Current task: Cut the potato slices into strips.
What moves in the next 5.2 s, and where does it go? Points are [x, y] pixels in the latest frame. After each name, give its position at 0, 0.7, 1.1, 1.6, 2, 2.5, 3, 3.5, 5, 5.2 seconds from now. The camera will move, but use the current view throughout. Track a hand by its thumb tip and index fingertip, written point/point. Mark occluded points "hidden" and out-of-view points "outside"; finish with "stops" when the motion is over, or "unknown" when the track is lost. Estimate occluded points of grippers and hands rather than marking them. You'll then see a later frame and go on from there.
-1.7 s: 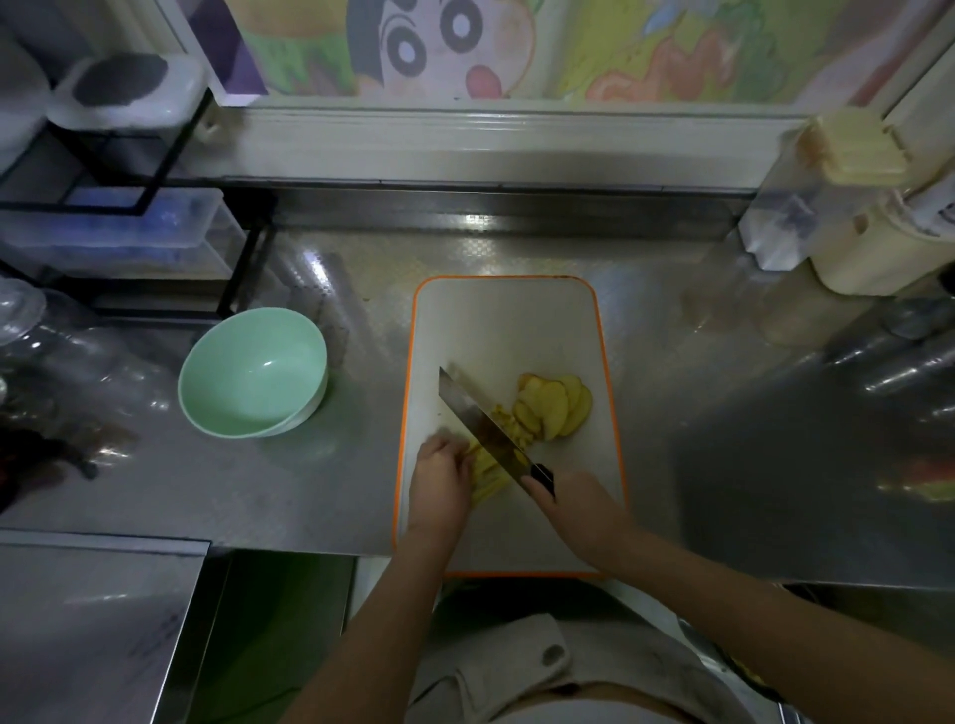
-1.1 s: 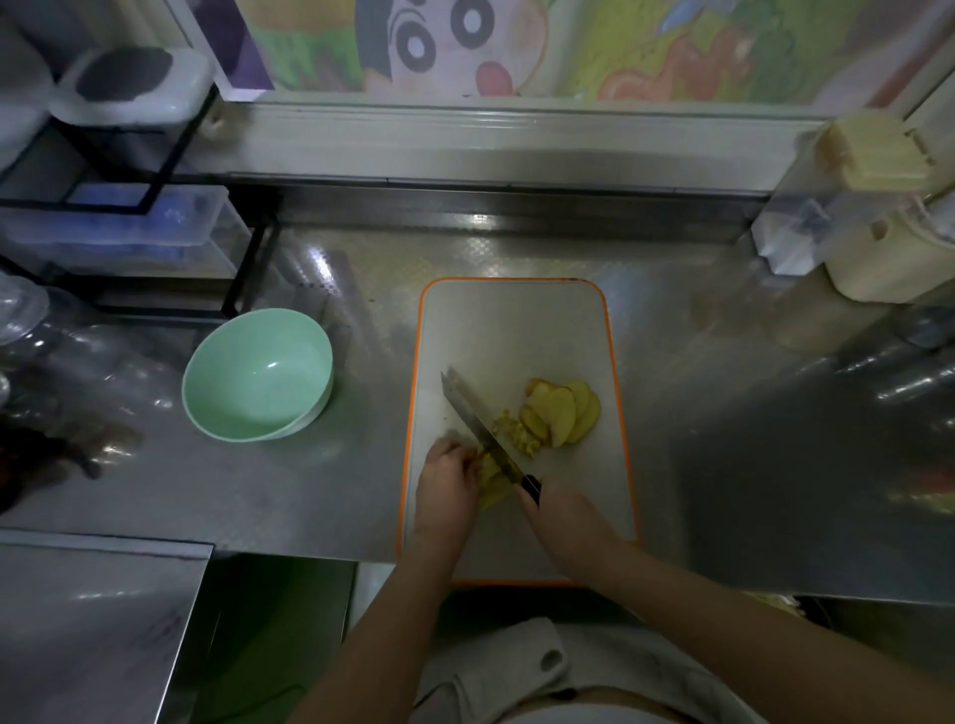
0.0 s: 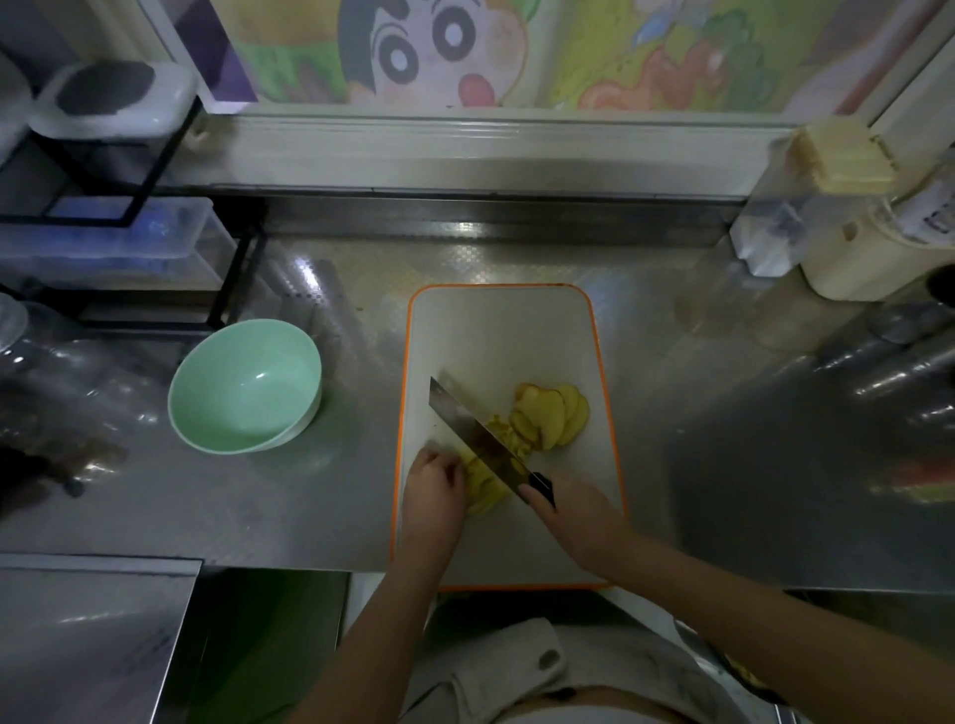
black-handled kitchen knife: [483, 442] [480, 445] [476, 443] [483, 428] [485, 427] [484, 446] [478, 447] [480, 442] [467, 450] [465, 449]
left hand: [455, 462]/[457, 452] [457, 461]/[461, 454] [455, 462]/[461, 456] [503, 494]/[460, 452] [495, 487]/[460, 449] [465, 466]/[465, 457] [458, 464]/[463, 468] [460, 469]/[464, 467] [453, 477]/[462, 476] [453, 482]/[461, 479]
right hand: [520, 485]/[541, 512] [514, 492]/[527, 518] [509, 495]/[523, 516] [518, 468]/[527, 486] [520, 467]/[530, 485] [520, 487]/[539, 514] [509, 491]/[519, 512] [515, 487]/[524, 507] [501, 495]/[512, 516] [499, 497]/[509, 514]

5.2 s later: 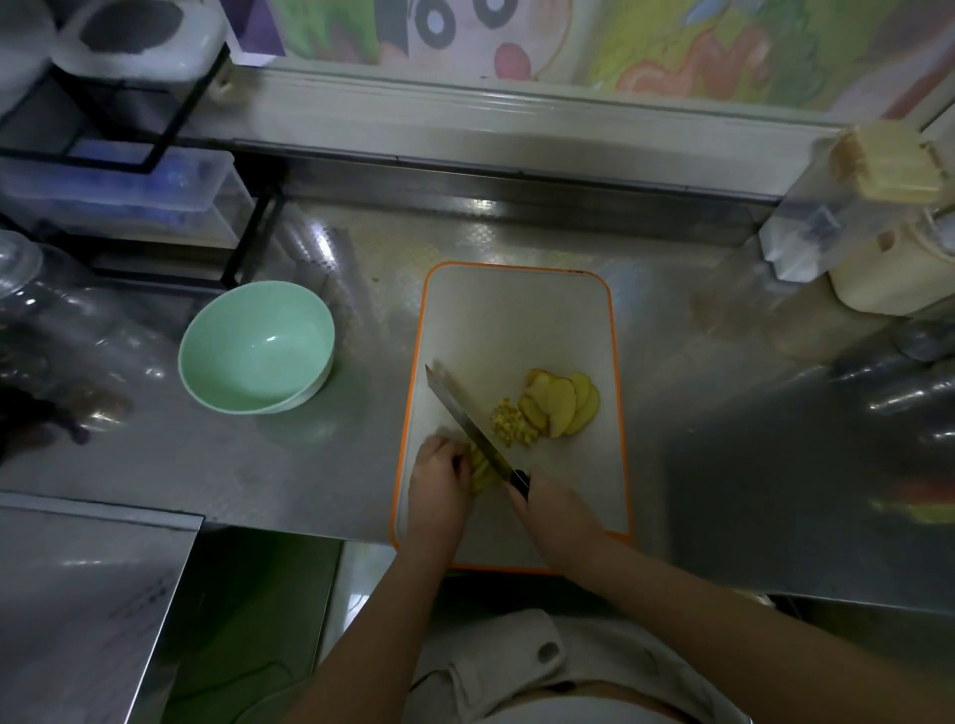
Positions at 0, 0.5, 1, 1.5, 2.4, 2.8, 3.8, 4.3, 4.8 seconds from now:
black-handled kitchen knife: [473, 430] [490, 414] [489, 418] [485, 427] [480, 420] [491, 407] [480, 421] [478, 415] [493, 405]
left hand: [458, 461]/[466, 459] [491, 476]/[467, 442] [475, 467]/[469, 435] [470, 464]/[467, 439] [470, 477]/[469, 443] [470, 473]/[471, 442] [464, 465]/[473, 451] [469, 463]/[472, 448] [470, 461]/[472, 442]
right hand: [503, 480]/[512, 497] [521, 463]/[538, 486] [523, 465]/[534, 485] [516, 475]/[533, 500] [517, 466]/[533, 490] [522, 455]/[535, 472] [508, 469]/[520, 493] [512, 456]/[526, 477] [524, 451]/[533, 473]

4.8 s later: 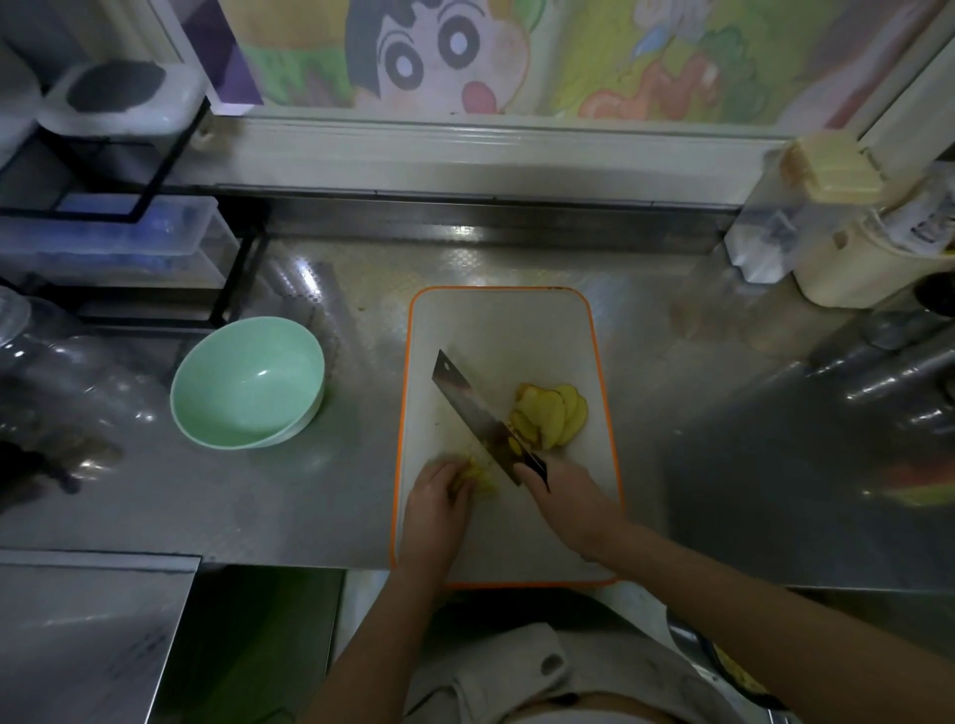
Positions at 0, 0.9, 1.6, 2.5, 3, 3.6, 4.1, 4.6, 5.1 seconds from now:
black-handled kitchen knife: [483, 421] [467, 443] [480, 425] [477, 444] [472, 444] [471, 441] [481, 421] [482, 438] [473, 437]
right hand: [517, 464]/[527, 485] [498, 491]/[511, 510] [513, 463]/[532, 482] [509, 486]/[519, 507] [503, 481]/[513, 491] [514, 479]/[527, 502] [513, 463]/[528, 484] [514, 480]/[531, 506] [503, 485]/[515, 510]

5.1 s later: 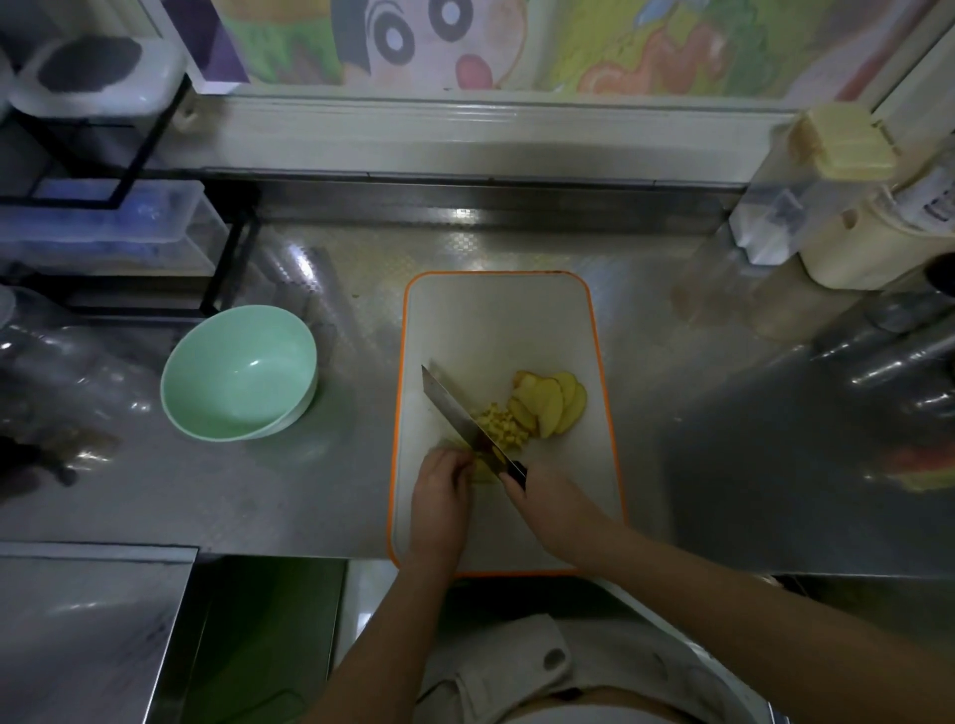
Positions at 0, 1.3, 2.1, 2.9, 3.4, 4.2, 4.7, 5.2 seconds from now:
left hand: [462, 468]/[472, 461] [479, 473]/[467, 438] [458, 469]/[465, 467] [462, 468]/[465, 458] [475, 478]/[470, 459] [457, 467]/[459, 457] [453, 469]/[460, 462] [457, 467]/[460, 465]
right hand: [501, 475]/[512, 500] [521, 459]/[530, 477] [506, 473]/[521, 497] [509, 464]/[522, 479] [521, 452]/[534, 475] [509, 476]/[521, 500] [503, 477]/[518, 500] [507, 472]/[515, 489]

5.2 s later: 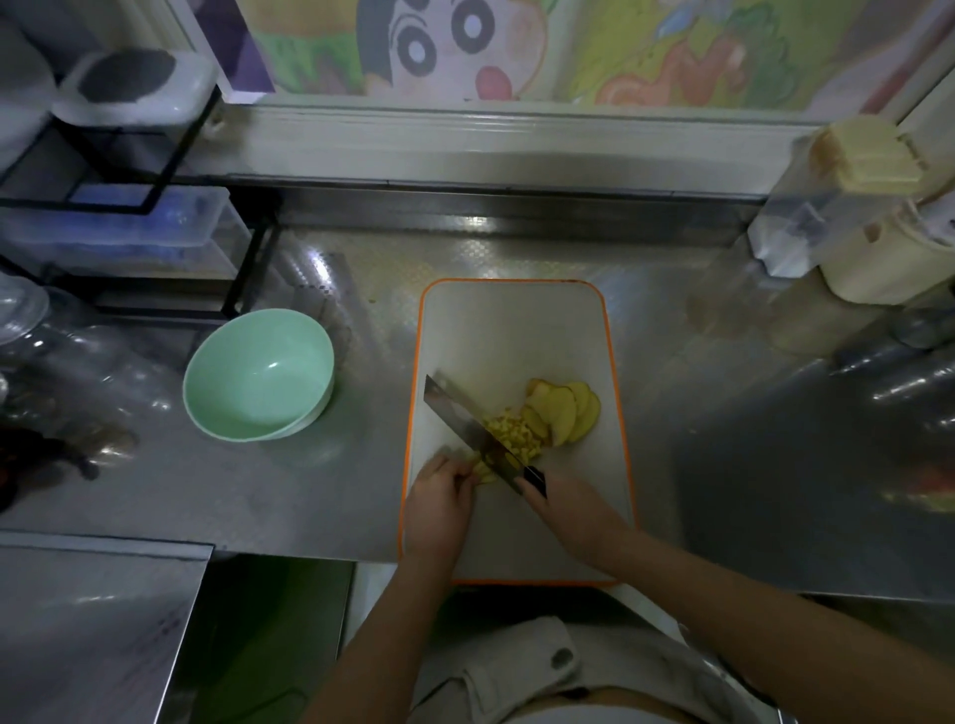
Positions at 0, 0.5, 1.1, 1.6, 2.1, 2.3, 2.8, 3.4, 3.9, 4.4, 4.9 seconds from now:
left hand: [469, 474]/[471, 472] [477, 472]/[482, 462] [470, 474]/[481, 470] [471, 474]/[478, 467] [472, 473]/[477, 466] [470, 472]/[478, 466] [469, 474]/[476, 467] [471, 474]/[478, 465] [455, 466]/[462, 452] [457, 472]/[467, 467] [458, 470]/[470, 465]
right hand: [518, 479]/[526, 497] [526, 466]/[538, 485] [522, 480]/[528, 498] [521, 469]/[530, 481] [525, 475]/[540, 499] [519, 480]/[536, 505] [512, 485]/[524, 505] [519, 459]/[534, 481] [518, 477]/[528, 498] [512, 480]/[526, 504] [504, 487]/[515, 491]

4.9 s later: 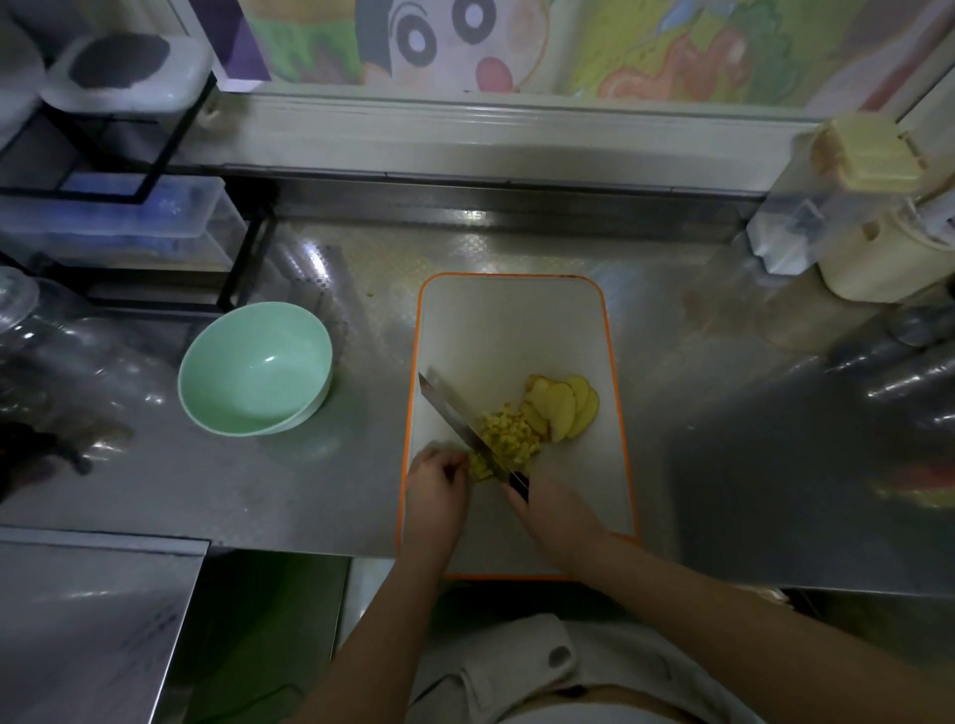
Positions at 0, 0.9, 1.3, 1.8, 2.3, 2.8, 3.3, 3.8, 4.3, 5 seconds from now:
black-handled kitchen knife: [469, 436] [481, 436] [476, 437] [479, 428] [489, 420] [479, 438] [470, 438] [481, 425] [467, 441] [464, 446]
left hand: [457, 465]/[469, 460] [468, 470]/[469, 450] [461, 478]/[473, 473] [463, 484]/[475, 474] [467, 467]/[477, 446] [460, 473]/[464, 464] [459, 478]/[464, 475] [454, 477]/[460, 472] [476, 478]/[471, 478] [458, 486]/[464, 486]
right hand: [503, 483]/[514, 486] [516, 477]/[526, 493] [508, 479]/[522, 498] [515, 473]/[525, 487] [523, 464]/[530, 474] [511, 482]/[526, 504] [502, 479]/[514, 490] [515, 472]/[527, 493] [504, 483]/[519, 502] [498, 483]/[509, 494]

